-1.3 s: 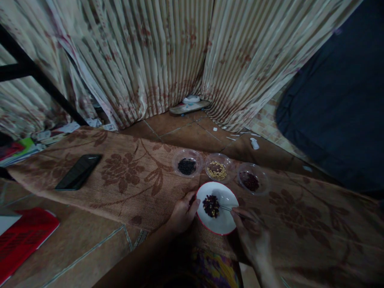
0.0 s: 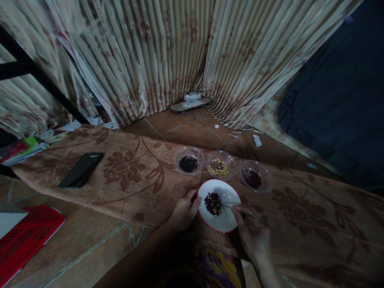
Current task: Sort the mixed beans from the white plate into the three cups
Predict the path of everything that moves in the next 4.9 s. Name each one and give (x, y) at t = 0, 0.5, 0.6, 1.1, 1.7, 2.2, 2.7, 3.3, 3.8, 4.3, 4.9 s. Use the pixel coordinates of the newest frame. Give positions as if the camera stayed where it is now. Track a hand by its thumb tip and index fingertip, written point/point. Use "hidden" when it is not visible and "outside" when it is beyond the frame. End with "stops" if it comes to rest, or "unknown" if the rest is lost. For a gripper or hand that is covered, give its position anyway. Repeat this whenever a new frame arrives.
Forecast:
metal tweezers: (238, 209) (238, 209) (238, 209) (239, 209) (268, 207) (281, 199) (240, 210) (238, 207) (238, 207) (247, 204) (271, 198)
right hand: (234, 211)/(234, 210) (235, 211)/(234, 211) (235, 211)/(234, 211) (237, 212)/(235, 213) (260, 203)/(260, 205) (270, 195)/(271, 194) (237, 212)/(235, 210) (235, 209)/(234, 208) (235, 208)/(233, 208) (248, 205)/(247, 204) (262, 197)/(262, 196)

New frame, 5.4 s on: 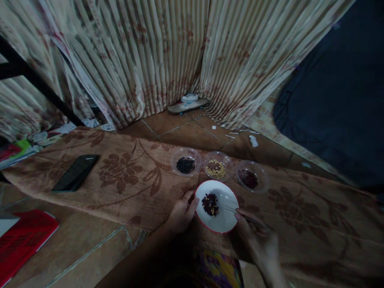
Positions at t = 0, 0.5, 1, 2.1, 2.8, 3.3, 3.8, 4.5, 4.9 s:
metal tweezers: (251, 207) (236, 216) (236, 215) (238, 217) (237, 216) (237, 216) (251, 217) (271, 211) (241, 217)

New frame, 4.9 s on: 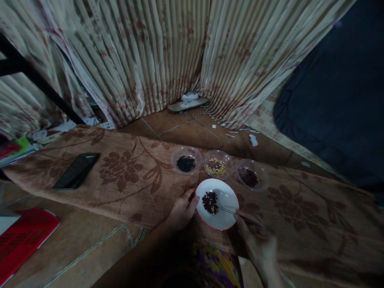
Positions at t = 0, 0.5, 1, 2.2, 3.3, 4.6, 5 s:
metal tweezers: (241, 214) (238, 213) (236, 214) (237, 212) (282, 193) (235, 216) (236, 215)
right hand: (237, 217)/(237, 216) (236, 215)/(236, 215) (234, 215)/(234, 215) (235, 213)/(235, 214) (273, 190)/(275, 189) (232, 217)/(230, 216) (235, 217)/(232, 216)

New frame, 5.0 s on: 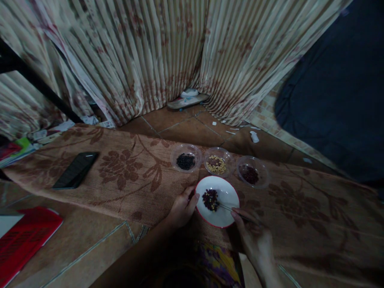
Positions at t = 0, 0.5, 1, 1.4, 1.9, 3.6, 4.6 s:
metal tweezers: (236, 213) (239, 213) (291, 190) (280, 200) (244, 212) (253, 173) (242, 213)
right hand: (235, 215)/(232, 213) (236, 214)/(234, 214) (284, 185)/(282, 186) (269, 195)/(270, 193) (239, 213)/(239, 211) (248, 173)/(247, 170) (239, 216)/(237, 213)

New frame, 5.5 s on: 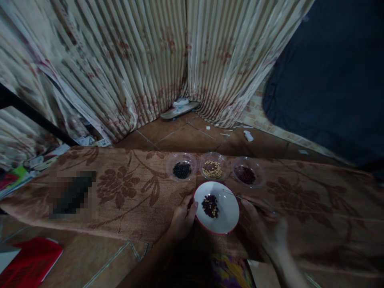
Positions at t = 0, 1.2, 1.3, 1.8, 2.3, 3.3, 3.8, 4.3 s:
metal tweezers: hidden (243, 220) (240, 221) (234, 221) (232, 220) (283, 180) (276, 195) (242, 221)

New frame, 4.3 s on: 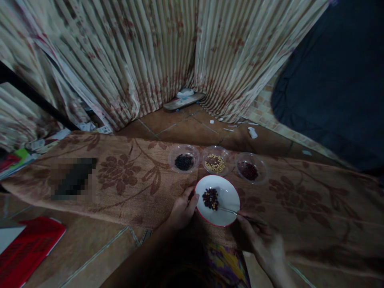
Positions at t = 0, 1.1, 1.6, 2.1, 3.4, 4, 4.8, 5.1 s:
metal tweezers: (242, 215) (241, 217) (293, 182) (256, 202) hidden (282, 188) (239, 213) (238, 212)
right hand: (240, 218)/(239, 215) (238, 218)/(238, 216) (285, 179)/(285, 181) (254, 202)/(254, 201) unknown

